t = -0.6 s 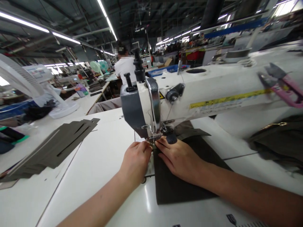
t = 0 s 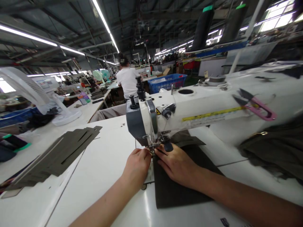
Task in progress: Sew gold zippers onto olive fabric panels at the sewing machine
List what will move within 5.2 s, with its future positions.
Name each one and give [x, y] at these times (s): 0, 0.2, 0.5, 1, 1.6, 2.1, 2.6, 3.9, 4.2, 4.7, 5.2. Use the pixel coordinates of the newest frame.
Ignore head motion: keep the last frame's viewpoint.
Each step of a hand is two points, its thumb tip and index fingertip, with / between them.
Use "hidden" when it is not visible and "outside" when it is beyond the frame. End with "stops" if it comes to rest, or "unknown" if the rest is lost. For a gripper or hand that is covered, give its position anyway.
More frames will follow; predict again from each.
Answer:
olive fabric panel with gold zipper and slotted trim: [184, 167] [184, 168] [170, 188] [175, 206] [181, 188] [188, 173] [185, 188] [185, 194] [183, 194] [185, 189] [181, 186]
left hand: [148, 158]/[151, 157] [146, 157]/[151, 156] [150, 182]/[158, 181] [158, 172]/[162, 170] [156, 158]/[158, 160] [148, 171]/[152, 172] [154, 173]/[159, 170] [153, 175]/[161, 164] [152, 175]/[161, 164] [155, 174]/[160, 165] [151, 175]/[160, 164]
right hand: [160, 160]/[153, 153] [165, 154]/[160, 150] [192, 201]/[184, 205] [176, 174]/[174, 182] [132, 221]/[139, 188] unknown

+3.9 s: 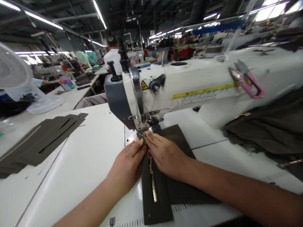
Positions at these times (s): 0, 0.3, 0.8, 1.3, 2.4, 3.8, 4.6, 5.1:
olive fabric panel with gold zipper and slotted trim: [170, 173] [169, 173] [171, 169] [167, 167] [168, 161] [156, 142] [161, 139] [163, 136]
left hand: [140, 159]/[149, 149] [139, 159]/[149, 148] [142, 157]/[149, 149] [139, 159]/[148, 149] [143, 168]/[151, 163] [134, 159]/[144, 147] [135, 159]/[145, 150] [139, 154]/[147, 149]
right hand: [150, 150]/[143, 140] [149, 150]/[144, 138] [150, 148]/[144, 139] [148, 160]/[151, 156] [160, 199]/[148, 188] [149, 138]/[151, 135] [147, 165]/[142, 148] [151, 156]/[143, 147]

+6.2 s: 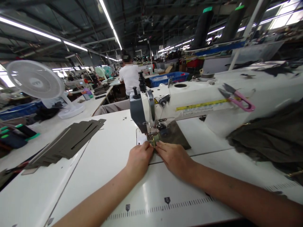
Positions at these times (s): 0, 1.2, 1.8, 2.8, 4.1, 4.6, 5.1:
olive fabric panel with gold zipper and slotted trim: [169, 137] [168, 134] [167, 133] [179, 147] [174, 151] [176, 148] [180, 154]
left hand: [150, 152]/[153, 151] [150, 147]/[152, 147] [149, 146]/[151, 148] [161, 152]/[169, 157] [175, 187]/[182, 173] [203, 185]/[202, 160] [150, 152]/[152, 147]
right hand: [160, 152]/[154, 149] [158, 144]/[154, 143] [157, 143]/[154, 144] [163, 163]/[155, 168] unknown

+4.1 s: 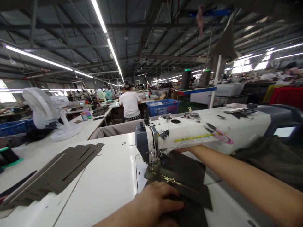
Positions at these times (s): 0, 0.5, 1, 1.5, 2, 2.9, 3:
olive fabric panel with gold zipper and slotted trim: [178, 183] [178, 179] [184, 186] [181, 187] [179, 184] stops
left hand: outside/[188, 210] outside/[206, 194] [154, 184]/[156, 178] [152, 178]/[155, 179] [152, 176]/[155, 178] stops

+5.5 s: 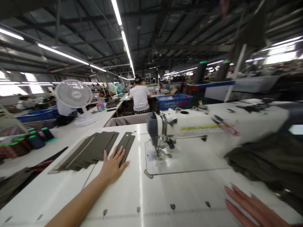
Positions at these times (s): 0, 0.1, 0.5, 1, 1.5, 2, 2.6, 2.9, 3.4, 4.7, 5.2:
olive fabric panel with gold zipper: hidden hidden outside [257, 182] outside outside outside [186, 211] [186, 194] [191, 184] [189, 188]
olive slotted trim strip: [123, 148] [127, 152] [124, 159] [119, 171] stops

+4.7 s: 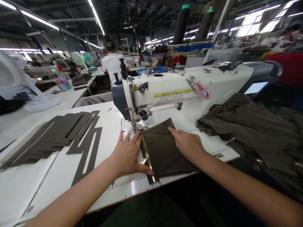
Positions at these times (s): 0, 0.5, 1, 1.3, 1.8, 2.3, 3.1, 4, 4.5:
olive fabric panel with gold zipper: [163, 150] [162, 154] [161, 155] [163, 154] [161, 154] [159, 156] [163, 157] [164, 147] [162, 153]
olive slotted trim strip: [89, 155] [89, 155] [89, 155] [94, 163] [108, 175] [118, 180] [145, 166] [129, 153] [138, 163]
left hand: [155, 176]/[144, 135] [154, 176]/[143, 136] [143, 213]/[149, 184] [106, 201]/[101, 173] [98, 216]/[109, 172] [107, 204]/[119, 169] [133, 149]/[141, 143] stops
right hand: [175, 136]/[168, 127] [153, 143]/[154, 129] [147, 143]/[141, 135] [147, 145]/[143, 138] [146, 147]/[140, 137] [146, 148]/[139, 140] [147, 153]/[136, 143] [140, 150]/[135, 136] [146, 152]/[139, 140]

